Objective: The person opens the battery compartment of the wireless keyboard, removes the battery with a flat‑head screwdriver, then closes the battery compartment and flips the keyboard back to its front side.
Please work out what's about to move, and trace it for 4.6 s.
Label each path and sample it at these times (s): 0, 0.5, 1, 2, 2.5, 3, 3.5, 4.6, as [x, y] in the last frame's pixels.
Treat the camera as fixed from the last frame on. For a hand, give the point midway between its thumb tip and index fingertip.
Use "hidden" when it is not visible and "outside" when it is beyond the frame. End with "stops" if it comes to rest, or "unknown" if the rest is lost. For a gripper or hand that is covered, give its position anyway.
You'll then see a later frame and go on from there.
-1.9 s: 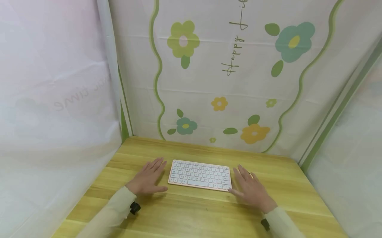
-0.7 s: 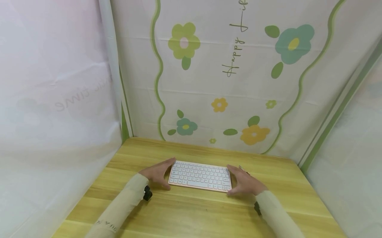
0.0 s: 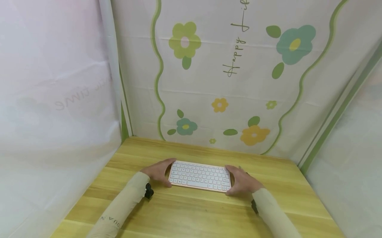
pink wireless keyboard with white keys: [200, 176] [200, 175] [200, 172] [197, 159] [198, 158] [200, 159] [203, 158] [205, 156]
left hand: [173, 174] [174, 172] [174, 166] [193, 134] [202, 133] [205, 134] [194, 163] [191, 175]
right hand: [226, 181] [226, 181] [226, 182] [220, 161] [216, 140] [204, 132] [209, 134] [220, 136]

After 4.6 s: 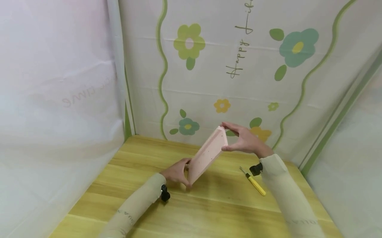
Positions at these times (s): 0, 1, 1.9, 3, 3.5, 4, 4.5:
pink wireless keyboard with white keys: [207, 156] [203, 166] [203, 178] stops
left hand: [193, 174] [177, 162] [179, 173] [176, 174] stops
right hand: [222, 136] [233, 169] [230, 183] [228, 174] [222, 172] stops

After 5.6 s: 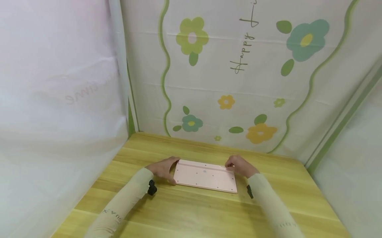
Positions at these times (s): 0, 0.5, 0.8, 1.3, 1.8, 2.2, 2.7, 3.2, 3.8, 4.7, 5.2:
right hand: [227, 170] [228, 168] [228, 163] [227, 163] [227, 163] [239, 161] [256, 171] [261, 184] [259, 186] [261, 180] [262, 177]

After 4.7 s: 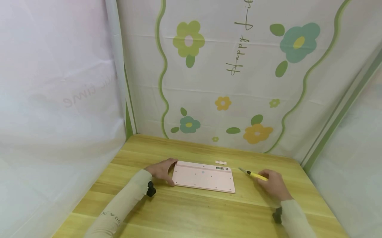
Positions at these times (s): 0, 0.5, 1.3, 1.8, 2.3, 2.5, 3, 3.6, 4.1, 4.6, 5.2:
yellow-handled flat-head screwdriver: [255, 175] [256, 172] [241, 164] [237, 163] [232, 162] [231, 161] [236, 163] [239, 166] [240, 167] [251, 167] [257, 173]
right hand: [259, 180] [259, 176] [245, 168] [240, 167] [235, 164] [235, 164] [241, 166] [244, 169] [245, 170] [255, 171] [260, 178]

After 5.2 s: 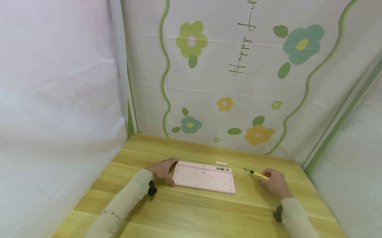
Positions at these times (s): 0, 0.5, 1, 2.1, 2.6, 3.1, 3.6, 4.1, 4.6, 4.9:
small green battery: [221, 169] [221, 169] [221, 169] [221, 169] [221, 169] [221, 169] [221, 169] [221, 168] [235, 168] [240, 170]
right hand: [261, 180] [259, 183] [258, 185] [247, 172] [230, 171] [224, 173] [223, 173] [224, 171] [239, 171] [244, 173]

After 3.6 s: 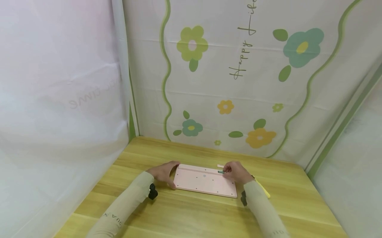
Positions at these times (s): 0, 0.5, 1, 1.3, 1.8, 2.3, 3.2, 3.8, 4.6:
small green battery: [222, 172] [222, 172] [236, 171] [242, 173] [239, 175] stops
right hand: [224, 176] [225, 175] [240, 175] [246, 177] [243, 177] [242, 179] [238, 168] [225, 165] [225, 167]

